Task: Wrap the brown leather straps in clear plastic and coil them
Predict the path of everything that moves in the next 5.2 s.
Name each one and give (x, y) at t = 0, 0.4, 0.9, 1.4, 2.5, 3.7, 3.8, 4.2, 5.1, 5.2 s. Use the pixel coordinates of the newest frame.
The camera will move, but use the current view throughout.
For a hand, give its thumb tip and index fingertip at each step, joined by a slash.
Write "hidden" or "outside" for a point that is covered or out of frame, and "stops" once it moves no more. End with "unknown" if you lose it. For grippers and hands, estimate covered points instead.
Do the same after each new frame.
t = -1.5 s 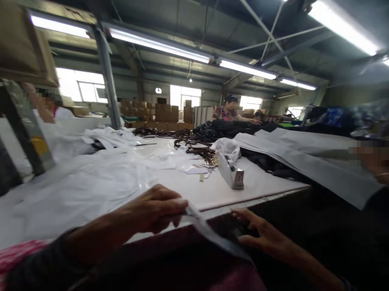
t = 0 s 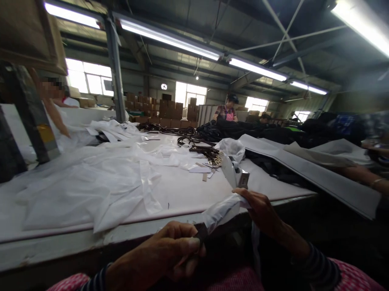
brown leather strap with metal clasps: (222, 210) (213, 202) (217, 216) (222, 232) (231, 240) (222, 233) (210, 217) (179, 173) (199, 204) (197, 201)
clear plastic sleeve: (224, 209) (224, 206) (219, 224) (222, 234) (238, 243) (225, 231) (211, 215) (179, 173) (199, 204) (197, 201)
left hand: (202, 242)/(205, 258) (210, 201)/(223, 219) (211, 238)/(220, 233) (201, 245)/(194, 254) (214, 237)/(217, 229) (203, 271)/(199, 264) (200, 220)/(204, 249) (168, 152)/(182, 157) (188, 221)/(188, 221) unknown
right hand: (243, 202)/(233, 197) (221, 211)/(219, 222) (221, 244)/(215, 267) (248, 212)/(260, 226) (257, 257)/(245, 249) (227, 187)/(230, 196) (220, 175)/(213, 184) (188, 205)/(185, 202) (208, 194)/(211, 198) (204, 190)/(208, 198)

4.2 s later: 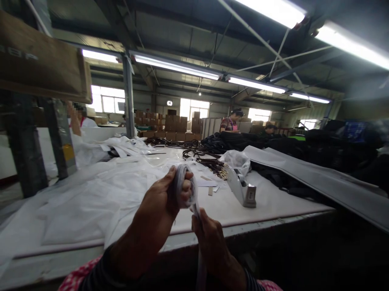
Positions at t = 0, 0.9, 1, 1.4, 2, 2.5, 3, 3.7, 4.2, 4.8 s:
brown leather strap with metal clasps: (185, 188) (205, 220) (203, 217) (200, 202) (190, 188) (193, 189) (196, 206) (196, 202) (194, 198) (182, 190)
clear plastic sleeve: (185, 188) (205, 220) (203, 217) (200, 202) (190, 188) (193, 189) (196, 206) (196, 202) (194, 198) (182, 190)
left hand: (175, 169)/(188, 173) (195, 237)/(194, 238) unknown
right hand: (194, 221)/(191, 217) (213, 209)/(217, 213) (209, 205)/(214, 213) (214, 188)/(209, 201) (195, 185)/(191, 184) (198, 191)/(195, 192) (202, 221)/(195, 205) (199, 209)/(199, 205) (200, 203)/(198, 202) (215, 189)/(214, 193)

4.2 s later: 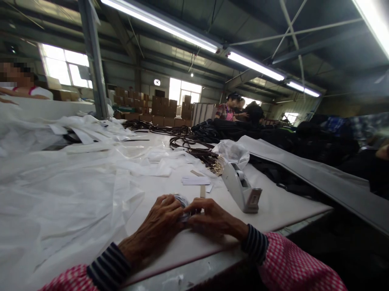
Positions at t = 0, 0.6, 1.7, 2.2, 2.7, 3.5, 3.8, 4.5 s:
brown leather strap with metal clasps: (182, 206) (163, 199) (163, 198) (164, 200) (162, 195) (167, 195) (173, 212) (168, 215)
clear plastic sleeve: (182, 206) (163, 199) (163, 198) (164, 200) (162, 195) (167, 195) (173, 212) (168, 215)
narrow paper strip: (209, 188) (207, 187) (185, 196) (182, 194) (177, 196) (172, 221) hidden hidden
left hand: (186, 221)/(183, 221) (164, 187)/(163, 198) (157, 185)/(162, 187) (159, 186)/(163, 188) (157, 185)/(158, 186) (170, 199)/(164, 205) (178, 217)/(172, 223) (171, 221)/(169, 210)
right hand: (190, 215)/(187, 212) (210, 189)/(208, 195) (197, 188)/(201, 193) (195, 192)/(196, 196) (187, 194)/(189, 200) (178, 219)/(169, 225) (177, 225)/(171, 228) (175, 217)/(175, 213)

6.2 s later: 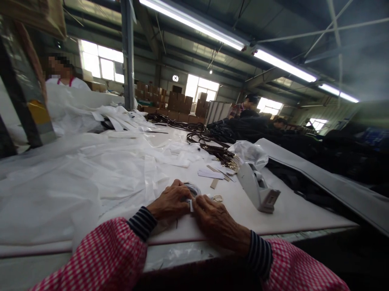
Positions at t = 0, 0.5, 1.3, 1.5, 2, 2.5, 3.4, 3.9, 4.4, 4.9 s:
brown leather strap with metal clasps: (191, 196) (194, 196) (195, 195) (193, 192) (192, 192) (190, 181) (187, 181) (186, 181) (186, 180) (185, 188)
clear plastic sleeve: (191, 194) (194, 194) (195, 195) (193, 192) (192, 192) (190, 181) (187, 181) (186, 181) (186, 180) (185, 188)
narrow paper strip: (191, 206) (192, 202) (196, 201) (194, 197) (193, 197) (191, 181) (190, 180) stops
left hand: (191, 207)/(194, 205) (195, 207)/(192, 206) (194, 202)/(190, 204) (193, 200)/(189, 202) (193, 199)/(188, 200) (191, 180)/(186, 187) (191, 180)/(187, 188) (191, 181)/(186, 187) (190, 181)/(184, 187) (188, 176)/(186, 187)
right hand: (200, 212)/(191, 206) (207, 218)/(193, 206) (275, 186)/(275, 189) (278, 183)/(279, 186) (275, 185)/(278, 187) (279, 196)/(281, 200) (193, 182)/(199, 189) (191, 181)/(197, 187) stops

